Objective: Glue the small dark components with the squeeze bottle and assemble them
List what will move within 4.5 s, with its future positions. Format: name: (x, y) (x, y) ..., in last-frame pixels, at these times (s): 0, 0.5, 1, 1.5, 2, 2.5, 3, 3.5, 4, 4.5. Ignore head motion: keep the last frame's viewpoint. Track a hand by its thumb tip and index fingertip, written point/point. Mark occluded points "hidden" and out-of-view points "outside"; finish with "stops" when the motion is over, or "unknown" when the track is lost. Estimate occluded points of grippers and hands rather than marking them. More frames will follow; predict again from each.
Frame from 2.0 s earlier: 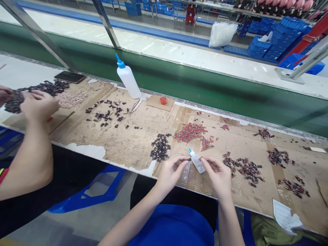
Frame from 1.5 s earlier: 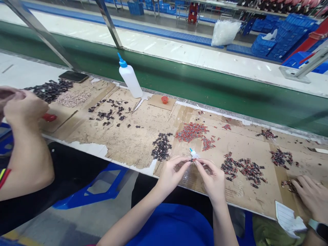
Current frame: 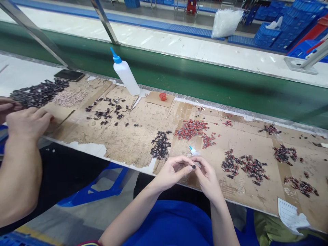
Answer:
small clear squeeze bottle with blue tip: (194, 153) (194, 153) (194, 153) (194, 153) (194, 153) (206, 158) (212, 160) (204, 158) stops
small dark component: hidden hidden hidden hidden hidden (178, 149) (185, 158) stops
left hand: (195, 168)/(195, 168) (189, 162)/(193, 162) (189, 163)/(193, 164) (192, 166)/(195, 167) (169, 145)/(174, 145) (175, 150)/(179, 151) (183, 159)/(186, 157) (183, 159)/(185, 158) stops
right hand: (193, 162)/(189, 162) (196, 163)/(194, 161) (193, 166)/(190, 164) (197, 166)/(194, 163) (230, 163)/(233, 159) (202, 163)/(205, 158) (211, 156)/(210, 158) (202, 154)/(203, 158) stops

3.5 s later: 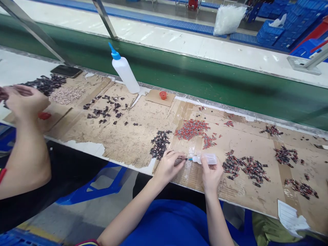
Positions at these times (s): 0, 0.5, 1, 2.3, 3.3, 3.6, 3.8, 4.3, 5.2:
small clear squeeze bottle with blue tip: (204, 159) (206, 159) (204, 160) (214, 163) (214, 163) (214, 163) (214, 163) (214, 163) (207, 162)
small dark component: (186, 159) (186, 158) (186, 159) (169, 152) (182, 155) (186, 157) (186, 157) (192, 160) hidden
left hand: (183, 160)/(185, 159) (183, 160)/(185, 159) (183, 160)/(185, 160) (166, 154)/(172, 153) (183, 157)/(186, 156) (185, 159)/(188, 158) (186, 159)/(189, 158) (190, 164)/(195, 164) (167, 141)/(171, 144)
right hand: (202, 155)/(204, 159) (204, 156)/(205, 158) (202, 156)/(204, 160) (180, 136)/(179, 137) (186, 156)/(184, 156) (188, 159)/(186, 160) (189, 160)/(186, 161) (194, 162)/(191, 161) (208, 166)/(213, 156)

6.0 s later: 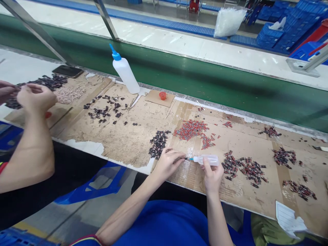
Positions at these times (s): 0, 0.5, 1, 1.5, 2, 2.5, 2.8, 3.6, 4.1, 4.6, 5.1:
small clear squeeze bottle with blue tip: (206, 160) (203, 159) (203, 159) (206, 158) (198, 161) (198, 161) (198, 161) (198, 161) (198, 161) (198, 161) (211, 161)
small dark component: (186, 158) (185, 158) (185, 158) (181, 155) (178, 155) (184, 158) (188, 157) (190, 159) (198, 163) hidden hidden
tiny red component: hidden hidden hidden hidden (203, 148) (208, 147) (197, 156) (191, 158) hidden hidden hidden
left hand: (184, 158)/(185, 157) (184, 159)/(185, 157) (184, 159)/(185, 157) (179, 155)/(183, 154) (175, 156)/(180, 156) (180, 158)/(185, 159) (185, 157)/(189, 157) (188, 160)/(191, 160) (197, 164)/(199, 165) (162, 141)/(169, 142) (177, 153)/(181, 154)
right hand: (204, 157)/(204, 160) (201, 156)/(202, 159) (201, 156)/(202, 160) (204, 157)/(207, 156) (206, 147)/(204, 148) (210, 149)/(207, 149) (197, 158)/(196, 157) (192, 162)/(189, 160) (199, 166)/(196, 163) (218, 166)/(220, 158) (209, 165)/(212, 161)

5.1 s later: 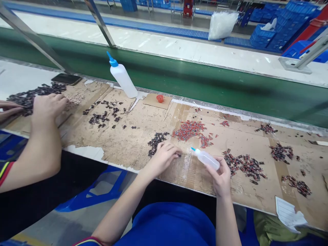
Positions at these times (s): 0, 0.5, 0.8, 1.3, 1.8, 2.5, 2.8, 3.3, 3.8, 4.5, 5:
small clear squeeze bottle with blue tip: (207, 159) (204, 160) (201, 160) (203, 160) (201, 161) (192, 172) stops
left hand: (176, 154)/(180, 154) (181, 160)/(184, 159) (181, 160)/(184, 158) (180, 161)/(183, 158) (181, 160)/(184, 158) (172, 157)/(177, 158) (174, 156)/(178, 154) (178, 153)/(181, 151) (180, 155)/(184, 154) (183, 157)/(187, 156) (185, 156)/(187, 157)
right hand: (207, 164)/(210, 160) (203, 157)/(203, 163) (201, 158)/(200, 161) (203, 158)/(201, 161) (203, 157)/(201, 160) (213, 142)/(208, 143) (214, 142)/(210, 143) (184, 149)/(186, 152) (181, 150)/(184, 154) (186, 155)/(185, 155) (188, 157)/(186, 158)

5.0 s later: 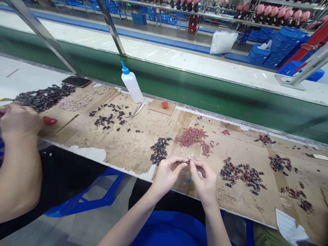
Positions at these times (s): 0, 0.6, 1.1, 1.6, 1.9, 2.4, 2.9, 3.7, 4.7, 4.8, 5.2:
small clear squeeze bottle with blue tip: (198, 176) (198, 176) (203, 176) (223, 166) (216, 164) (210, 163) (207, 160) (208, 162) (191, 166) stops
small dark component: (188, 162) (198, 163) hidden hidden hidden hidden hidden hidden hidden hidden hidden
small dark component: hidden hidden hidden (185, 161) (188, 165) (188, 162) (188, 162) (188, 162) (181, 162) (182, 163) (192, 165)
left hand: (187, 162)/(189, 163) (196, 166)/(198, 162) (168, 139)/(172, 140) (182, 162)/(186, 163) (185, 164)/(189, 166) (185, 162)/(190, 160) (186, 162)/(188, 161) (186, 162)/(188, 162) (177, 164)/(183, 162) (179, 164)/(184, 164) (189, 166)/(194, 164)
right hand: (191, 163)/(188, 164) (202, 167)/(198, 165) (204, 178)/(204, 167) (225, 167)/(220, 165) (216, 162)/(214, 163) (207, 161)/(205, 166) (204, 161)/(202, 164) (205, 161)/(203, 163) (209, 155)/(205, 157) (209, 155)/(206, 157) (208, 160)/(208, 160)

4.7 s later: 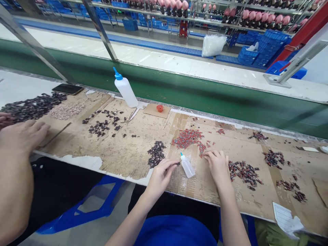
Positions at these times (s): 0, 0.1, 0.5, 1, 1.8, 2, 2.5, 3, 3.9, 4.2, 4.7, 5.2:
small clear squeeze bottle with blue tip: (188, 167) (188, 167) (188, 167) (188, 167) (188, 167) (188, 167) (188, 167) (188, 167) (189, 164) (206, 169) (199, 166) (196, 165)
small dark component: (178, 163) (179, 164) (190, 165) (195, 163) (193, 164) (194, 164) (197, 165) (198, 166) hidden hidden hidden hidden
tiny red component: (204, 156) (204, 157) (204, 159) (196, 162) hidden hidden hidden hidden hidden hidden hidden hidden
left hand: (175, 165)/(180, 163) (176, 166)/(181, 165) (187, 167)/(192, 165) (192, 166)/(197, 165) (192, 166)/(197, 166) (193, 166)/(197, 166) (195, 165)/(195, 159) (197, 167)/(197, 163) (172, 163)/(176, 165) (179, 167)/(182, 169) (177, 168)/(180, 165) (177, 168)/(179, 166)
right hand: (206, 154)/(202, 157) (205, 155)/(203, 157) (205, 159)/(204, 159) (197, 162)/(198, 167) (195, 164)/(194, 167) (196, 166)/(194, 165) (200, 166)/(197, 165) (200, 165)/(199, 165) (186, 170)/(189, 167) (209, 167)/(205, 168) (198, 164)/(198, 171) (195, 164)/(195, 170)

